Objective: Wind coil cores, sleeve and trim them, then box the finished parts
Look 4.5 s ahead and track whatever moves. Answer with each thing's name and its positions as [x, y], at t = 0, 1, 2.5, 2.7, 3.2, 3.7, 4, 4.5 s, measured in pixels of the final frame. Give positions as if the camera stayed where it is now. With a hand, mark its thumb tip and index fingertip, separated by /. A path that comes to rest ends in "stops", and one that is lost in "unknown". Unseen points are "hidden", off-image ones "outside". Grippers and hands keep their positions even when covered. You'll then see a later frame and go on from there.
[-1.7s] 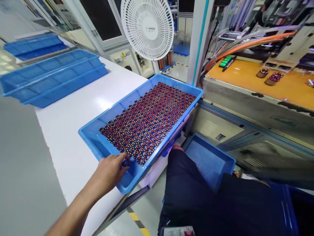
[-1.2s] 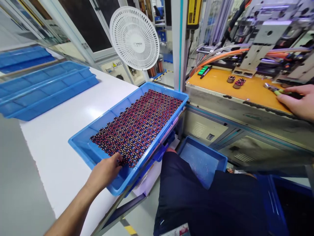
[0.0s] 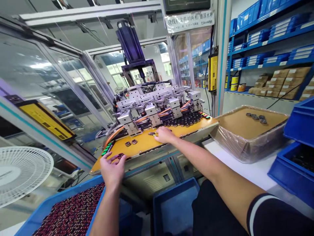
red-wound coil core: [120, 157] outside outside outside outside outside outside outside
left hand: [126, 153]/[114, 152] outside outside outside outside outside outside outside
right hand: [154, 138]/[156, 133] outside outside outside outside outside outside outside

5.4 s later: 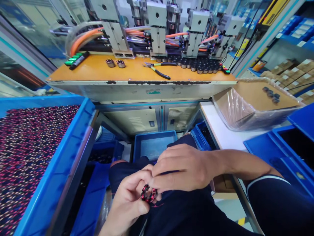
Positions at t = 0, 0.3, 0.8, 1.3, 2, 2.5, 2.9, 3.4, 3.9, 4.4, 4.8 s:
red-wound coil core: [149, 193] [148, 191] [151, 181] [153, 187] [131, 200] [137, 196] [131, 188] [139, 174] [144, 176] [141, 171] [140, 170]
left hand: [147, 207]/[155, 185] [149, 204]/[153, 182] [155, 190]/[155, 174] [135, 226]/[133, 204] outside/[111, 216] [139, 213]/[139, 185] [135, 215]/[122, 199] [140, 180]/[143, 171] [127, 174]/[151, 170] [142, 182]/[132, 181] [141, 177]/[133, 172]
right hand: [157, 193]/[153, 186] [157, 191]/[159, 188] [158, 183]/[158, 182] [161, 182]/[160, 184] [144, 191]/[145, 193] [143, 192]/[145, 199] [142, 186]/[142, 187] [143, 178]/[145, 175] [148, 174]/[149, 175] [148, 165]/[151, 169] [144, 183]/[152, 179]

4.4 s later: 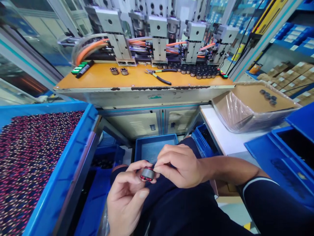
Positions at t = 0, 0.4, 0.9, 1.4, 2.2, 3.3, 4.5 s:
red-wound coil core: [147, 174] [146, 173] [150, 169] [153, 166] [149, 166] [132, 170] [137, 165]
green and black cutting pliers: [158, 75] [158, 75] [158, 75] [158, 75] [158, 75] [154, 73] [167, 176]
left hand: [148, 185]/[138, 184] [147, 180]/[139, 176] [133, 165]/[138, 161] [152, 172]/[150, 160] [149, 174]/[149, 167] [133, 177]/[132, 176] [137, 171]/[138, 169]
right hand: [155, 168]/[157, 172] [151, 186]/[157, 182] [150, 182]/[148, 164] [159, 170]/[156, 166] [179, 152]/[180, 152] [151, 78]/[156, 71] [177, 191]/[155, 168]

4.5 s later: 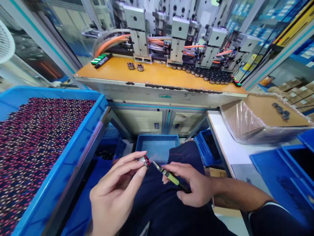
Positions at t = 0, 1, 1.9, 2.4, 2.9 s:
red-wound coil core: [145, 161] [144, 168] [147, 170] stops
green and black cutting pliers: [171, 176] [178, 173] [174, 179] [174, 177] [173, 176]
left hand: [144, 167]/[146, 165] [143, 178]/[129, 176] [145, 181]/[129, 181] [145, 180]/[131, 177] [146, 179]/[131, 177]
right hand: [180, 194]/[161, 167] [181, 196]/[166, 169] [185, 203]/[164, 191] [186, 202]/[164, 187] [184, 198]/[167, 189]

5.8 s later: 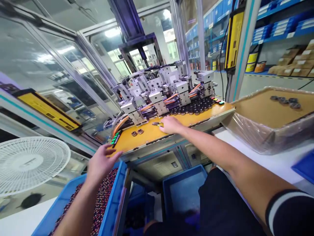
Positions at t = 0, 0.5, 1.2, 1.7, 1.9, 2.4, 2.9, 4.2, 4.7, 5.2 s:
copper-wound coil core: [134, 134] [138, 157] outside outside outside outside outside outside outside outside
right hand: [160, 129]/[162, 125] [160, 129]/[162, 124] outside outside outside outside outside outside outside outside

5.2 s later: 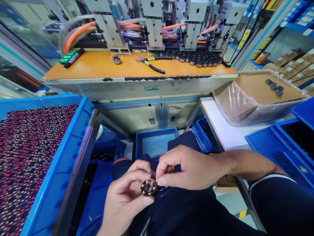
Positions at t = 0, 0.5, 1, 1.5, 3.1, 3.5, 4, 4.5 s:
copper-wound coil core: [149, 187] [149, 191] [149, 181] [149, 170] [147, 185] [156, 193] [150, 182] [138, 188]
left hand: [155, 197]/[150, 179] [151, 206]/[154, 183] [155, 192]/[149, 170] [150, 179]/[146, 167] [152, 204]/[146, 183] [130, 213]/[152, 184] [136, 203]/[152, 180] [108, 204]/[139, 175]
right hand: [159, 185]/[162, 187] [158, 193]/[155, 185] [155, 181]/[155, 178] [155, 172]/[157, 171] [157, 182]/[156, 181] [166, 183]/[162, 186] [166, 181]/[161, 182] [152, 176]/[146, 185]

